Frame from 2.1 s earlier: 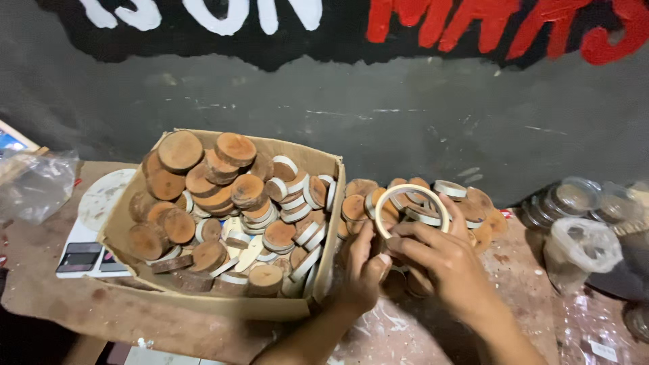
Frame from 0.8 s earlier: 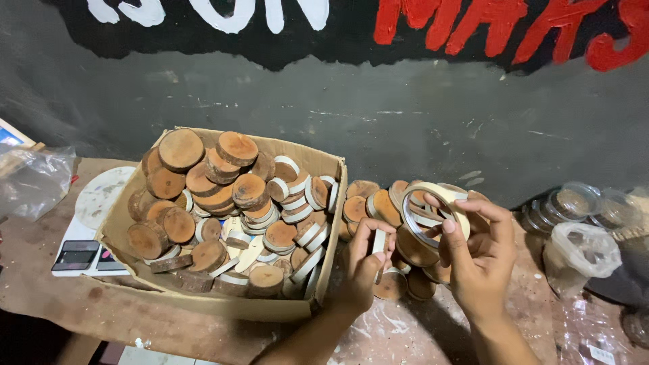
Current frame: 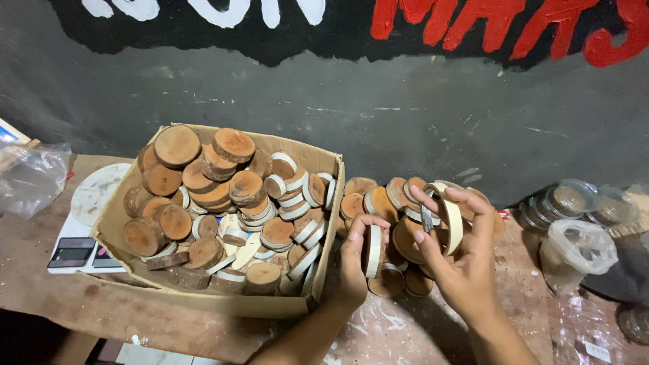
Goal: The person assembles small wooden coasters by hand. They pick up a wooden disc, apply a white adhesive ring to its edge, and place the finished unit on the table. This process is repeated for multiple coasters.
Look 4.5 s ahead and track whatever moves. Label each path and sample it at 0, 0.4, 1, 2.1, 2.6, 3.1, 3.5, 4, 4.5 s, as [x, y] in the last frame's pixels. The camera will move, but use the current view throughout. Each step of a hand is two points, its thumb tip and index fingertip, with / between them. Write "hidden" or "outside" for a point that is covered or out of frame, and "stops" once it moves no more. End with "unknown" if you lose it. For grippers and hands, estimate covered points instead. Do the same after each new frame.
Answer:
white tape roll: [444, 218] [408, 224] [498, 195] [490, 188] [434, 209] [426, 226] [442, 202] [491, 209] [480, 216]
wooden disc with taped edge: [372, 250] [383, 259] [406, 263] [388, 280] stops
wooden disc with dark knot: [142, 236] [142, 236] [142, 236] [142, 235] [412, 285] [420, 294] [419, 301] [403, 236] [442, 235]
left hand: [356, 232]/[386, 230] [365, 229]/[393, 228] [409, 237]/[418, 225] [143, 237]/[139, 218] [395, 267]/[407, 203] [408, 273]/[418, 231] [404, 276]/[423, 238] [390, 216]/[372, 185] [416, 245]/[413, 200]
right hand: [419, 231]/[445, 198] [401, 266]/[384, 228] [480, 207]/[498, 187] [486, 181]/[487, 166] [440, 247]/[439, 223] [432, 247]/[429, 214] [429, 240]/[418, 231] [432, 265]/[471, 226] [453, 270]/[475, 224]

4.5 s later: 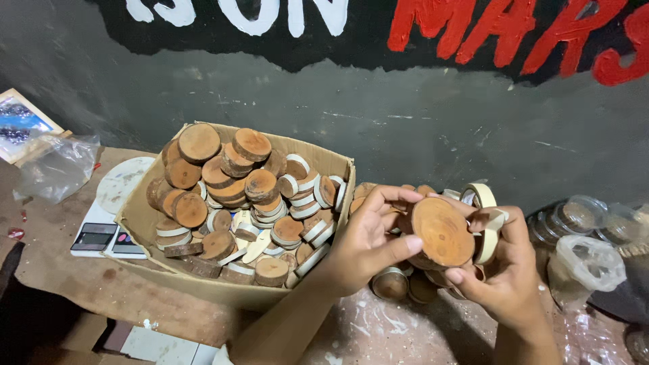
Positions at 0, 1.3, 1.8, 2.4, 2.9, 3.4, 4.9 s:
white tape roll: [481, 221] [480, 221] [445, 227] [432, 226] stops
wooden disc with dark knot: [441, 233] [428, 234] [400, 225] [394, 216] [393, 221] stops
left hand: [417, 243]/[417, 202] [450, 274]/[434, 203] [404, 237]/[399, 211] [387, 224]/[383, 192] [396, 236]/[390, 208] stops
right hand: [452, 271]/[476, 229] [457, 226]/[463, 225] [440, 236]/[456, 264] [424, 233]/[441, 262] [414, 240]/[430, 261] stops

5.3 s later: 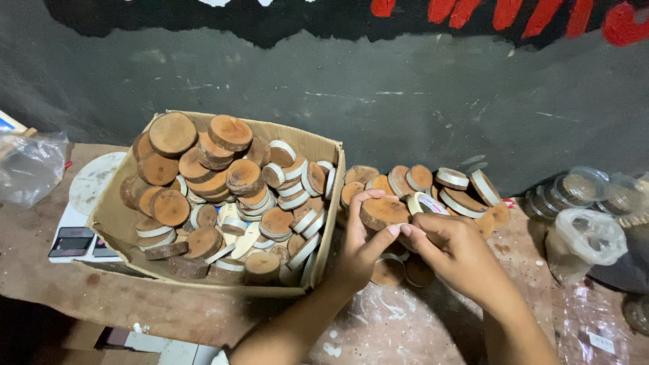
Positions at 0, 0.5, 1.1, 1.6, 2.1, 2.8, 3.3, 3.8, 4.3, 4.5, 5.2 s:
white tape roll: [429, 212] [432, 212] [442, 211] [458, 213] [462, 210] [460, 210] [430, 214] [429, 206] [431, 198] stops
wooden disc with dark knot: [384, 214] [385, 215] [384, 214] [381, 219] [383, 220] [383, 213] [371, 206] [378, 204] [377, 204] [382, 206] [381, 208]
left hand: [393, 227]/[384, 195] [398, 229]/[388, 197] [394, 232]/[367, 195] [389, 237]/[365, 200] [390, 238]/[369, 201] [395, 228]/[377, 194] [390, 222]/[365, 187] [400, 222]/[367, 185] [400, 223]/[362, 182] [399, 229]/[365, 190] [393, 229]/[360, 188]
right hand: [406, 229]/[431, 250] [407, 231]/[434, 252] [405, 235]/[429, 252] [418, 238]/[431, 249] [415, 234]/[437, 245] [413, 228]/[420, 223] [410, 225]/[416, 188] [409, 217]/[416, 218] [414, 216]/[423, 224] [417, 217]/[421, 222] [413, 216]/[418, 220]

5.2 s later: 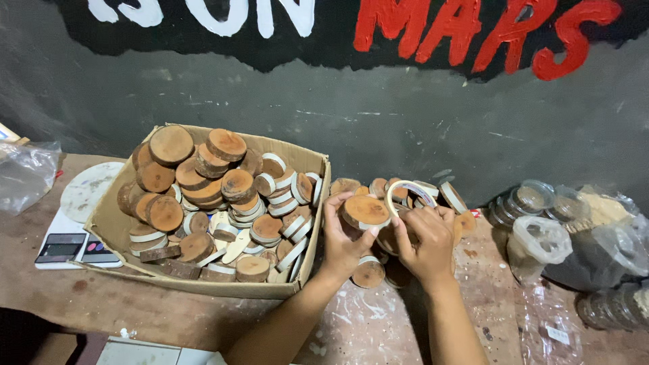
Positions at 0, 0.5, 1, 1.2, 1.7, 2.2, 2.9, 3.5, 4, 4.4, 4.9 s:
left hand: [375, 230]/[347, 195] [384, 230]/[356, 195] [384, 231]/[347, 198] [386, 230]/[351, 198] [389, 235]/[352, 198] [390, 232]/[354, 196] [391, 238]/[357, 198] [390, 238]/[358, 200] [386, 231]/[349, 199] stops
right hand: [393, 219]/[398, 223] [392, 222]/[397, 227] [395, 224]/[403, 228] [395, 221]/[402, 230] [394, 220]/[400, 229] [391, 226]/[400, 237] [399, 219]/[410, 227] [396, 218]/[404, 228] [398, 224]/[397, 228] [396, 224]/[402, 225] [397, 219]/[403, 224]

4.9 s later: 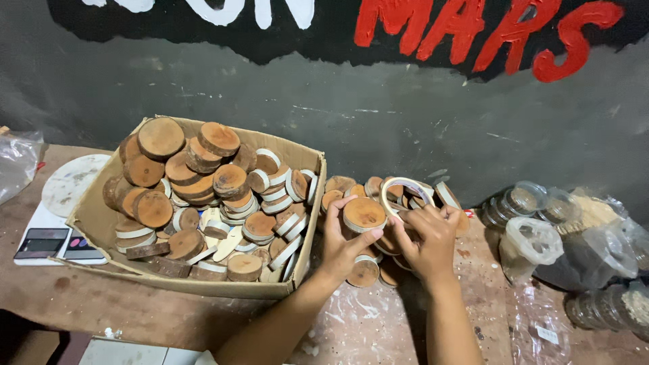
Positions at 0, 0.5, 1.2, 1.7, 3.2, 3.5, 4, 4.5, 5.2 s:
white tape roll: [407, 202] [401, 210] [397, 204] [398, 202] [400, 205] [402, 203] [409, 206] [406, 214] [393, 206]
left hand: [382, 234]/[355, 197] [377, 221]/[341, 191] [381, 229]/[347, 199] [387, 237]/[354, 201] [387, 235]/[359, 198] [384, 232]/[352, 196] [378, 227]/[350, 192] [383, 227]/[349, 196] [374, 220]/[341, 194]
right hand: [393, 219]/[399, 224] [378, 221]/[383, 227] [388, 220]/[402, 233] [388, 218]/[403, 233] [393, 216]/[399, 223] [390, 216]/[396, 222] [390, 217]/[397, 221] [396, 231]/[402, 232] [383, 229]/[400, 220]

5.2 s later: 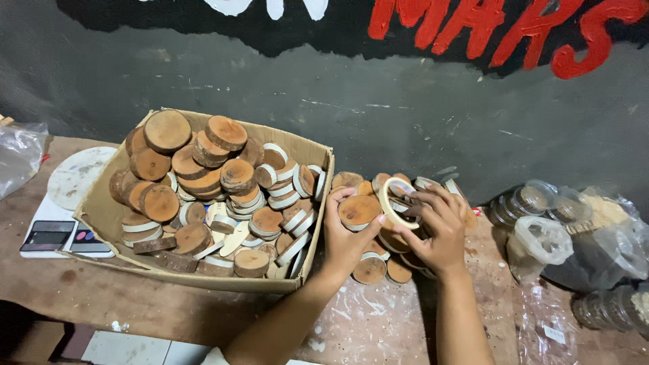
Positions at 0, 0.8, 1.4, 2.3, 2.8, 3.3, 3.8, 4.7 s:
white tape roll: [402, 204] [416, 205] [417, 205] [413, 199] [414, 199] [412, 198] [410, 203] [416, 198]
wooden disc with dark knot: [360, 213] [371, 216] [374, 219] [370, 215] [372, 217] [370, 216] [366, 219] [372, 215]
left hand: [382, 217]/[349, 190] [392, 229]/[356, 196] [392, 232]/[361, 199] [390, 226]/[357, 196] [391, 229]/[363, 197] [389, 225]/[364, 196] [391, 225]/[362, 197] [394, 230]/[356, 197]
right hand: [391, 227]/[408, 218] [404, 217]/[417, 220] [404, 216]/[416, 220] [399, 217]/[409, 226] [402, 217]/[409, 225] [399, 215]/[405, 222] [394, 220]/[403, 230] [405, 219]/[412, 226]

